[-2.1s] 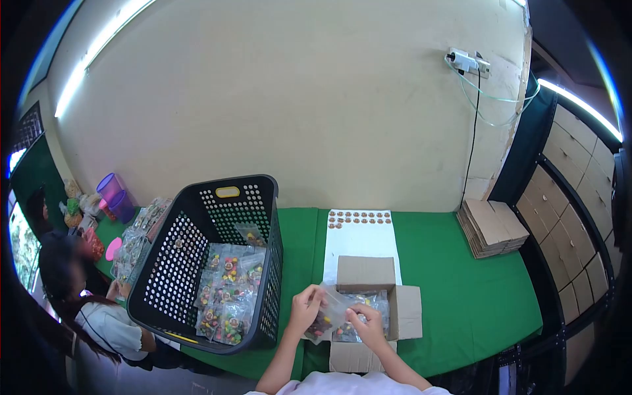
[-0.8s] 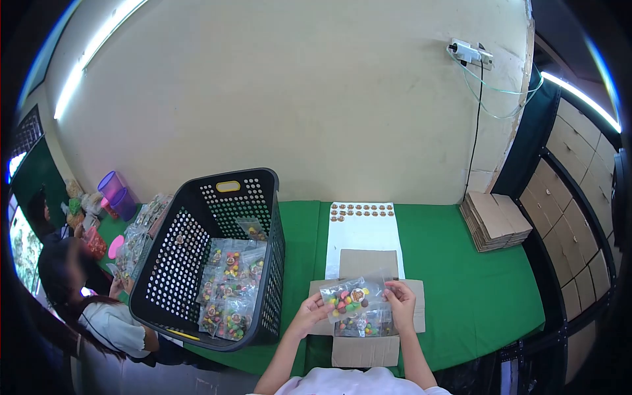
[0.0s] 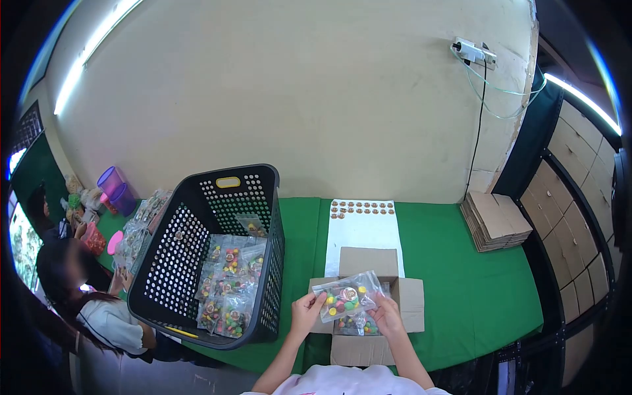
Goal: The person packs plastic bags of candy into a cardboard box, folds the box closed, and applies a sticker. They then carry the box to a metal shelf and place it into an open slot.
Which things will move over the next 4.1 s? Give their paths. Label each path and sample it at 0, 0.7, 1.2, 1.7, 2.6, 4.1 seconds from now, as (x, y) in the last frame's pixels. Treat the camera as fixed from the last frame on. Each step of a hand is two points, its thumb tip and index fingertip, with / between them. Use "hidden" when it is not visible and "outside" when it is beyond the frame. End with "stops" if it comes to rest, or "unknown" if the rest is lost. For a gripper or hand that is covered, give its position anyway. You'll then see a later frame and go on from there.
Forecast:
clear bag of colorful candy: (349, 297) (355, 292) (358, 298) (366, 306) (365, 305) (360, 309)
left hand: (323, 296)/(324, 294) (340, 305)/(343, 306) (349, 314)/(348, 310) (358, 325)/(355, 310) (361, 323)/(353, 308) (154, 313)/(154, 309)
right hand: (380, 293)/(374, 293) (362, 300)/(357, 300) (356, 310)/(356, 306) (367, 319)/(379, 303) (365, 321)/(367, 307) (371, 302)/(368, 302)

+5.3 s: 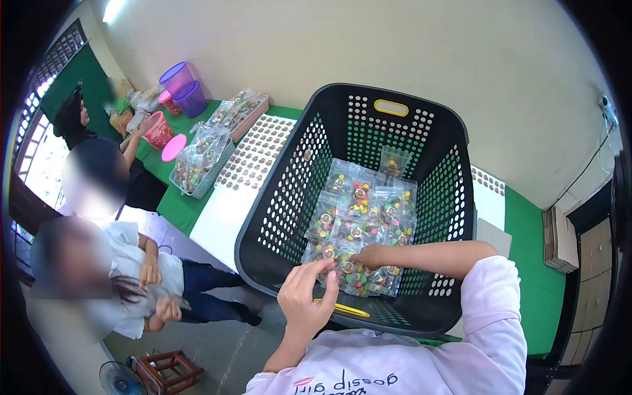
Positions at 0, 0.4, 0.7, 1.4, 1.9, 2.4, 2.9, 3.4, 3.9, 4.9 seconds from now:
clear bag of green and yellow candy: (349, 267) (318, 247) (445, 200) (535, 297) (527, 303) (523, 301) (529, 288) (523, 291) (525, 290) (529, 289)
left hand: (328, 273)/(328, 263) (324, 274)/(324, 264) (321, 275)/(320, 267) (352, 279)/(353, 270) (517, 324)/(524, 300) (515, 308)/(511, 306) (524, 296)/(520, 293) (517, 295)/(513, 296) (521, 291)/(514, 292) (523, 293)/(516, 293)
right hand: (367, 267)/(354, 260) (325, 253)/(325, 249) (467, 215)/(462, 199) (539, 308)/(555, 301) (518, 313)/(522, 301) (520, 309)/(518, 303) (527, 293)/(525, 289) (523, 294)/(521, 292) (528, 287)/(524, 286) (532, 289)/(530, 285)

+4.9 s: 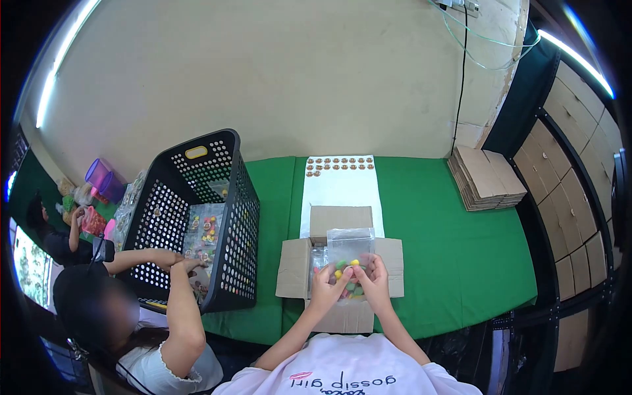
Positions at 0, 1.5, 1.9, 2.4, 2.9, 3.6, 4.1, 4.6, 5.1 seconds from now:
clear bag of green and yellow candy: (351, 264) (358, 263) (353, 262) (353, 260) (353, 262) (350, 263) (340, 271) (336, 281) (321, 271)
left hand: (350, 271)/(348, 272) (355, 275)/(353, 271) (347, 268)/(347, 266) (347, 266)/(348, 261) (351, 274)/(349, 267) (345, 268)/(345, 269) (331, 252)/(334, 251) (336, 262)/(332, 267) (315, 244)/(312, 254)
right hand: (359, 263)/(360, 257) (361, 265)/(369, 255) (350, 272)/(366, 254) (354, 273)/(364, 254) (355, 268)/(364, 257) (351, 269)/(355, 261) (342, 279)/(346, 268) (339, 273)/(344, 271) (330, 280)/(335, 283)

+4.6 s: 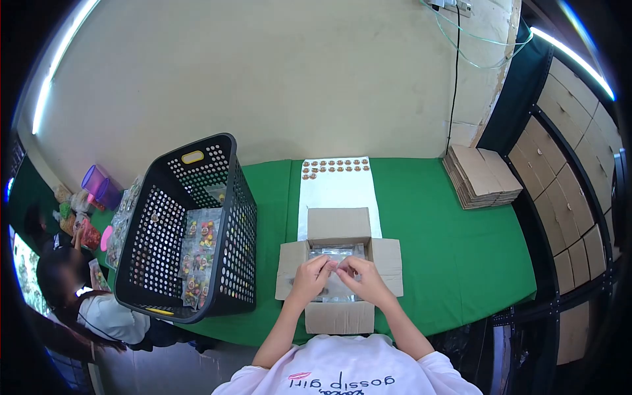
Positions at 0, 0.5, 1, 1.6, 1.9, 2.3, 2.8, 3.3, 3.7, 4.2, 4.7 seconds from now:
clear bag of green and yellow candy: (336, 281) (321, 272) (336, 258) (322, 274) (312, 268) (343, 258) (340, 267) (351, 274) (356, 274) (353, 267) (354, 266)
left hand: (335, 263)/(331, 268) (313, 245)/(311, 256) (339, 275)/(334, 258) (311, 252)/(310, 255) (302, 246)/(302, 248) (342, 272)/(335, 246) (332, 268)/(329, 258) (340, 290)/(336, 270) unknown
right hand: (338, 274)/(343, 271) (329, 281)/(334, 284) (335, 265)/(335, 264) (324, 273)/(329, 275) (322, 281)/(324, 284) (355, 262)/(345, 258) (347, 281)/(354, 268) (354, 291)/(365, 272) (355, 293)/(355, 274) (346, 292)/(354, 273) (348, 289)/(351, 281)

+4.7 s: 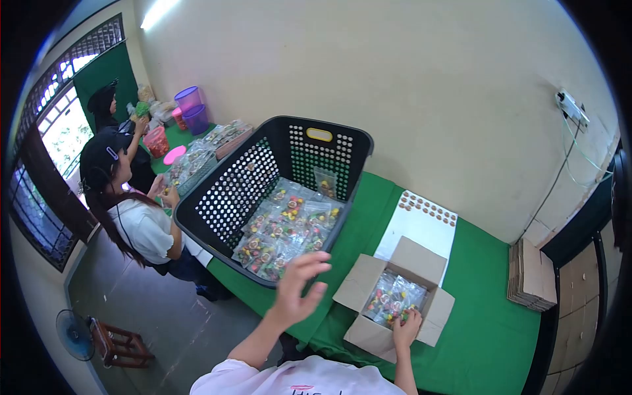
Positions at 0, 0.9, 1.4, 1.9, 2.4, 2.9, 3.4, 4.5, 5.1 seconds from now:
clear bag of multicolored candy: (270, 261) (270, 261) (279, 264) (263, 242) (276, 155) (363, 303) (420, 319) (424, 297) (402, 293)
left hand: (324, 281)/(326, 263) (225, 215)/(218, 194) (227, 220)/(225, 203) (224, 213)/(224, 201) (212, 216)/(209, 205) (334, 305)/(336, 278) (399, 328)/(402, 316) (418, 310)/(413, 303) (403, 293)/(400, 289)
right hand: (401, 319)/(407, 313) (279, 181)/(278, 175) (288, 247)/(289, 239) (258, 230)/(262, 229) (320, 160)/(320, 156) (394, 310)/(390, 304) (430, 332)/(424, 325) (432, 299)/(428, 298) (410, 292)/(408, 290)

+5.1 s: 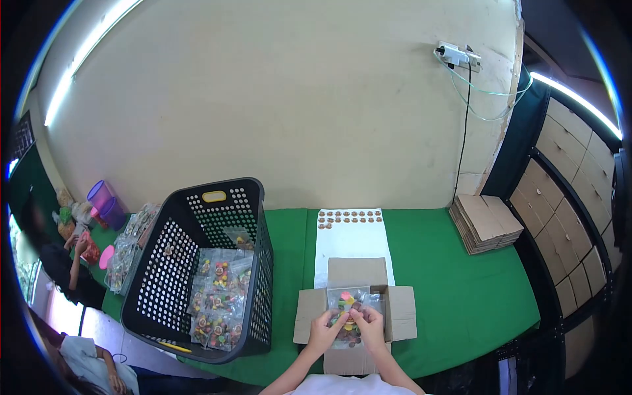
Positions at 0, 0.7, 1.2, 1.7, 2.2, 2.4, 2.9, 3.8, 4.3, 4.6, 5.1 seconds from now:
left hand: (347, 316)/(343, 313) (339, 307)/(338, 303) (337, 313)/(337, 307) (342, 318)/(340, 311) (336, 314)/(335, 312) (338, 316)/(337, 313) (349, 316)/(347, 310) (345, 310)/(342, 307) (349, 317)/(349, 315) (348, 318)/(348, 316) (334, 306)/(337, 305)
right hand: (353, 312)/(352, 311) (345, 306)/(344, 303) (349, 305)/(347, 303) (348, 311)/(347, 309) (342, 312)/(341, 312) (343, 315)/(342, 313) (358, 310)/(355, 308) (351, 312)/(351, 312) (355, 314)/(356, 312) (355, 315)/(356, 311) (350, 326)/(349, 318)

